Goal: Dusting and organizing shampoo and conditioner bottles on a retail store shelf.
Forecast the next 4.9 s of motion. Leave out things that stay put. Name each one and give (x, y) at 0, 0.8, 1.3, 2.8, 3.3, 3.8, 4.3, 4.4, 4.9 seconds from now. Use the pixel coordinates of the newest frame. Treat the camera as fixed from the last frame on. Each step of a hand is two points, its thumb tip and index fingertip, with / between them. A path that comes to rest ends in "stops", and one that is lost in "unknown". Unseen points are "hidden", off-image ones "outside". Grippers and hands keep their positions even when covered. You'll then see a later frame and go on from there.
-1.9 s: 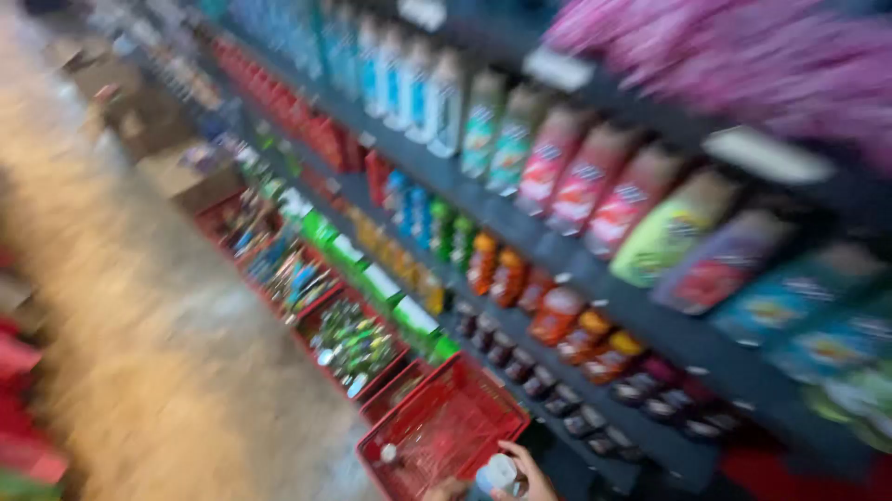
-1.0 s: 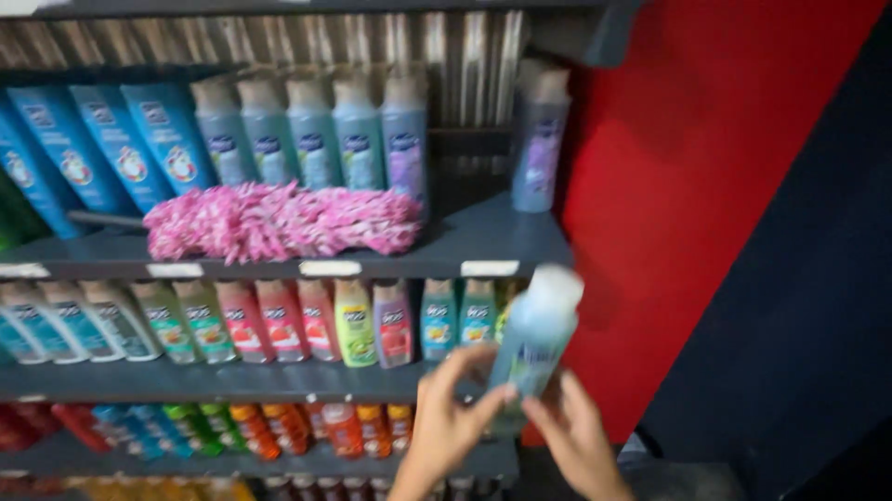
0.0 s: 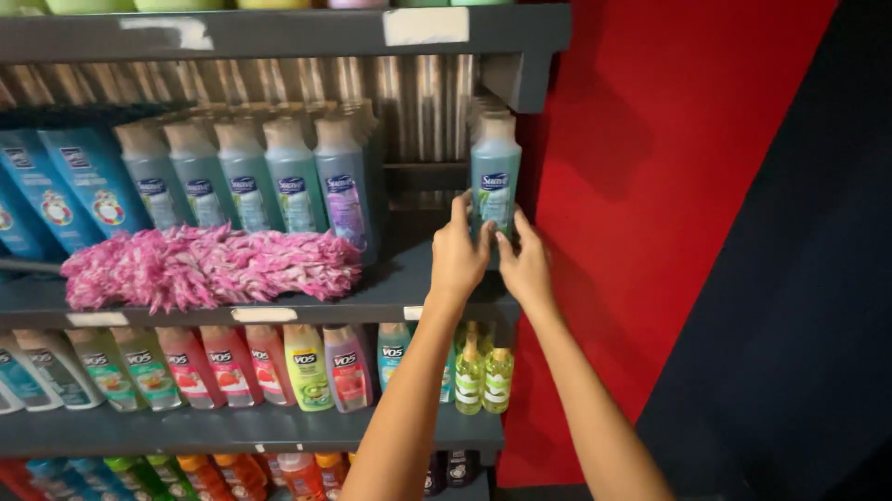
teal Suave bottle with green label: (495, 184) (490, 180) (498, 176) hidden hidden (523, 188) stops
blue Suave bottle with purple label: hidden hidden hidden outside outside outside outside (537, 474) (570, 236)
left hand: (489, 224)/(469, 193) (488, 224)/(463, 185) (488, 234)/(466, 189) outside outside outside outside/(498, 500) outside/(508, 474) (560, 301)/(537, 251)
right hand: (497, 234)/(509, 203) (499, 231)/(514, 201) (507, 228)/(523, 200) outside outside unknown

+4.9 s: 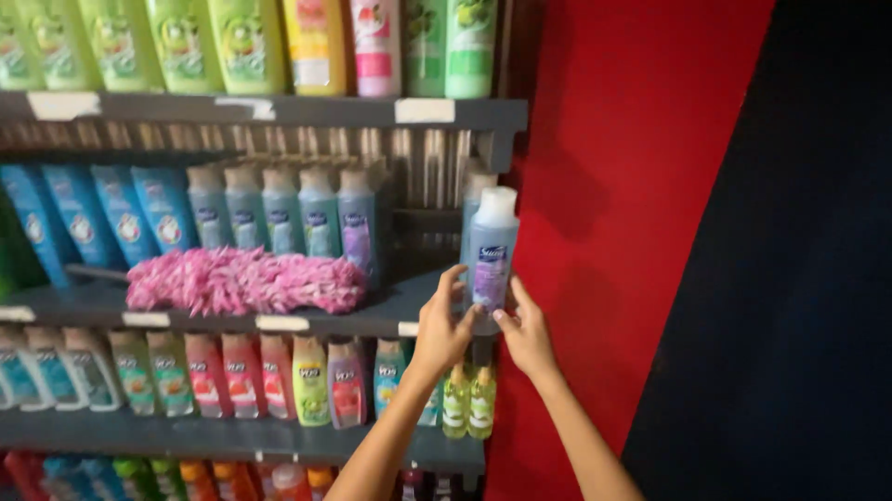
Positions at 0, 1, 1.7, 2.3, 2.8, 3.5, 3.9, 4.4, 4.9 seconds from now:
blue Suave bottle with purple label: (491, 259) (486, 236) stops
left hand: (477, 304)/(461, 265) (478, 279)/(464, 262) (477, 277)/(460, 268) (457, 339)/(446, 302) (407, 363)/(424, 317) (228, 288)/(224, 255) (232, 267)/(221, 247) (225, 271)/(208, 265) (222, 273)/(208, 264)
right hand: (495, 310)/(509, 271) (499, 296)/(505, 265) (494, 298)/(504, 267) (499, 301)/(511, 290) (511, 300)/(513, 301) (499, 295)/(500, 296) (409, 318)/(406, 313) (415, 320)/(417, 307) (386, 290)/(392, 278)

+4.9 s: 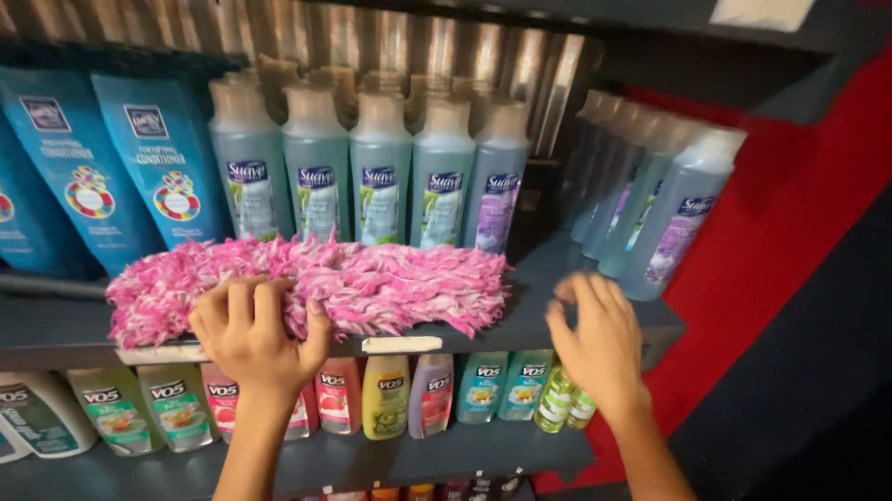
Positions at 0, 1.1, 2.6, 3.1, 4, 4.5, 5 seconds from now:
teal Suave bottle with green label: (644, 203) (644, 203) (644, 203) (650, 201) (657, 237) (512, 213) (504, 219)
blue Suave bottle with purple label: (680, 216) (708, 225) (590, 214) (590, 214) (590, 214) (590, 214) (593, 206)
right hand: (555, 306)/(562, 288) (655, 277)/(714, 263) (607, 261)/(660, 237) (619, 247)/(690, 218) (614, 299)/(678, 281) (489, 288)/(550, 264) (548, 272)/(629, 232)

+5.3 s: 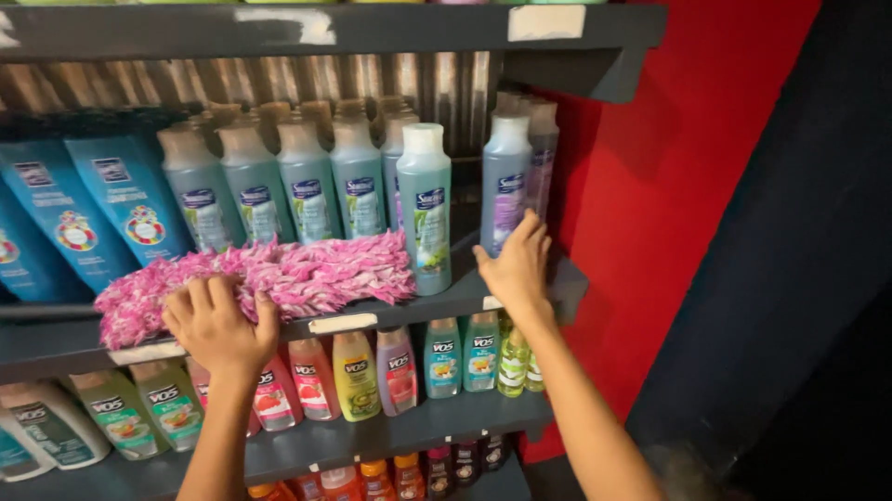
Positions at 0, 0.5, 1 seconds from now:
blue Suave bottle with purple label: (506, 188) (550, 179) (553, 173)
right hand: (479, 250)/(529, 211) (522, 235)/(567, 203) (523, 229)/(568, 206)

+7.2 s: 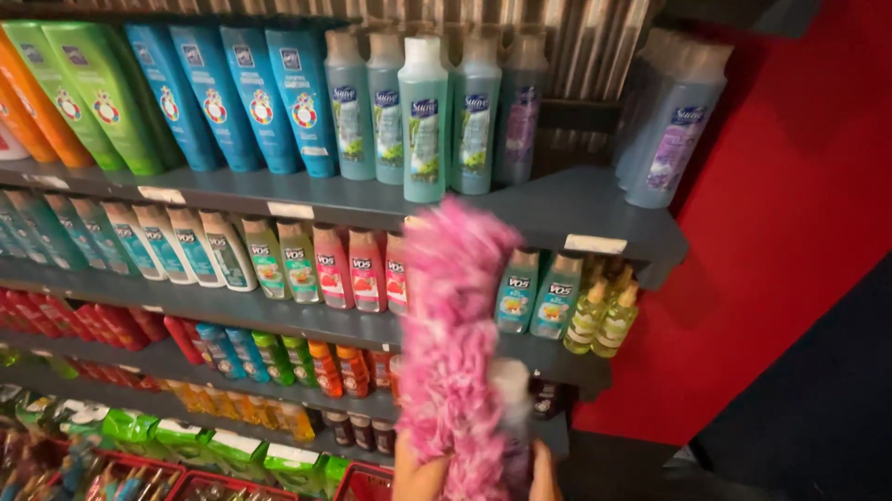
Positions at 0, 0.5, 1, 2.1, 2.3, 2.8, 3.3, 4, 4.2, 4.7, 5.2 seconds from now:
pink fluffy duster: (454, 348) (407, 395) (361, 441) (465, 323) (450, 333) (435, 360) (456, 278) (465, 202) (468, 201) (441, 243) (447, 353)
blue Suave bottle with purple label: hidden hidden (442, 470) (532, 310) (531, 315) (522, 314) stops
blue Suave bottle with purple label: (521, 111) (521, 111) (521, 111) (521, 111) (521, 111) (521, 111) (521, 111) (521, 111) (519, 93) (553, 141) (542, 357)

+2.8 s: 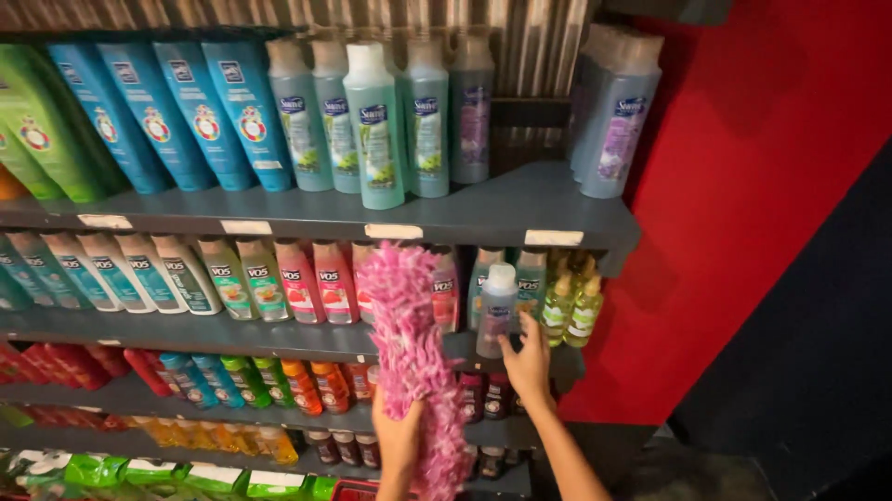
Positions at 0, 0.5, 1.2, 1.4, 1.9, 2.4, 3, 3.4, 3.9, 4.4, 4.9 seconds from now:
pink fluffy duster: (414, 365) (425, 283) (430, 203) (433, 201) (409, 247) (424, 358) (441, 479) (413, 464) (394, 473) outside outside
blue Suave bottle with purple label: (472, 111) (472, 111) (472, 111) (477, 87) (510, 137) (519, 356) outside outside (437, 438) (443, 319) (446, 306)
left hand: (418, 397)/(398, 371) (419, 340)/(389, 287) (429, 251)/(405, 231) (436, 248)/(409, 221) (403, 280)/(375, 242) unknown
right hand: (497, 339)/(520, 314) (489, 282)/(485, 247) (459, 136)/(498, 99) (481, 127)/(497, 114) (482, 175)/(531, 145) (497, 444)/(502, 399) outside outside (432, 463)/(449, 426) (440, 330)/(464, 306) (440, 319)/(465, 295)

